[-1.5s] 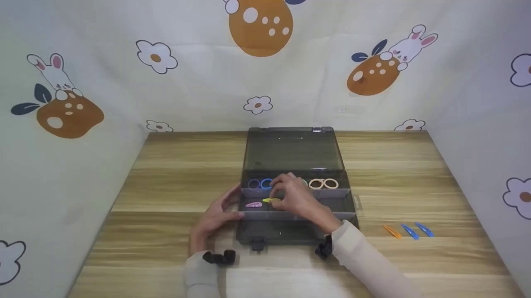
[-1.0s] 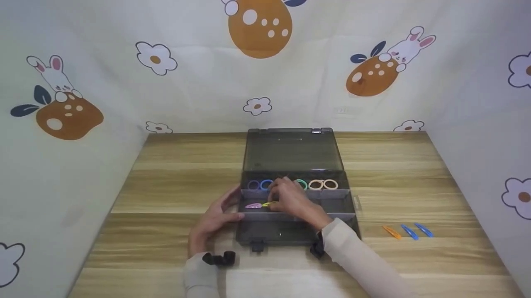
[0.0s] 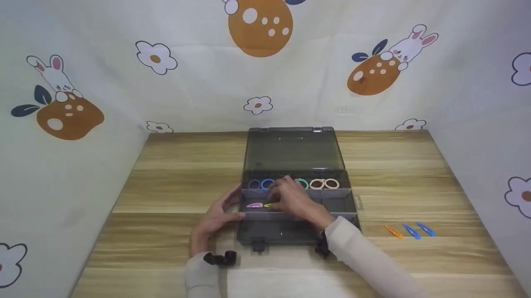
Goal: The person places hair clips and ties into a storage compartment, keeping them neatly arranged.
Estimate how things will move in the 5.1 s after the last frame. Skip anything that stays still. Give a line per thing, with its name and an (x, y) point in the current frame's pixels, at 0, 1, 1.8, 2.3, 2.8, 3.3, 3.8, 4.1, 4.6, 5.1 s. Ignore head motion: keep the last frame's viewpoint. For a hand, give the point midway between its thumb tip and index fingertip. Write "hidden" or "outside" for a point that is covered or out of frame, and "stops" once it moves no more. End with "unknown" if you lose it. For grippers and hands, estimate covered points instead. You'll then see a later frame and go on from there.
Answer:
blue hair clip: (426, 229) (426, 229) (426, 229) (426, 229) (425, 228) (424, 227) (424, 226) (419, 222) (409, 202) (381, 195)
right hand: (266, 207) (314, 199) (380, 199) (411, 214) (416, 232) (422, 234) (423, 232) (420, 226) (409, 207) (377, 199)

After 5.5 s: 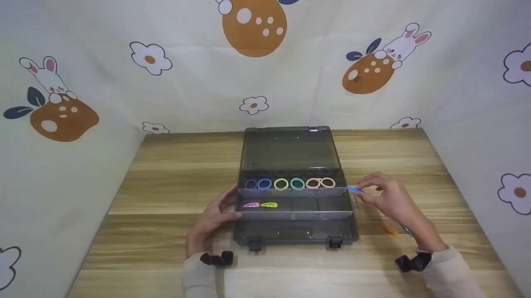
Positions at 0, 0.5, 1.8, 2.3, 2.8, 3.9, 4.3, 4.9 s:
blue hair clip: (354, 190) (319, 198) (284, 204) stops
right hand: (353, 195) (318, 202) (282, 206) (283, 206) (282, 203) (331, 193) (358, 199) (391, 214)

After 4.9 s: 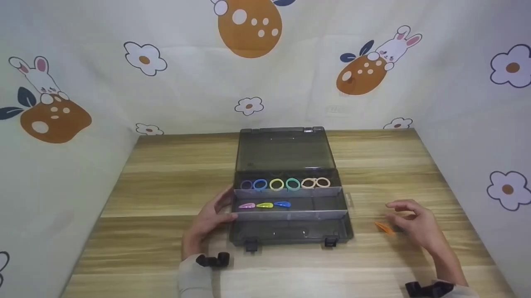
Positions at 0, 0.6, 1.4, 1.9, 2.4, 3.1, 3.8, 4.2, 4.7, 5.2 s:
blue hair clip: (397, 227) (399, 225) (397, 225) (392, 218) (372, 206) (336, 201) (308, 204) (300, 200) (299, 199) (297, 203)
right hand: (385, 212) (396, 228) (396, 230) (392, 223) (371, 211) (335, 206) (306, 208) (297, 205) stops

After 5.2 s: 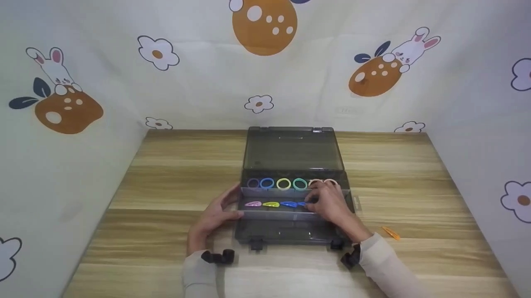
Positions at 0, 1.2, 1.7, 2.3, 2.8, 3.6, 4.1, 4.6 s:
orange hair clip: (392, 233) (392, 233) (392, 233) (389, 232) (389, 230) (388, 229) (378, 213) (351, 190)
right hand: (304, 207) (339, 199) (379, 211) (388, 234) (387, 235) (387, 236) (376, 215) (348, 195)

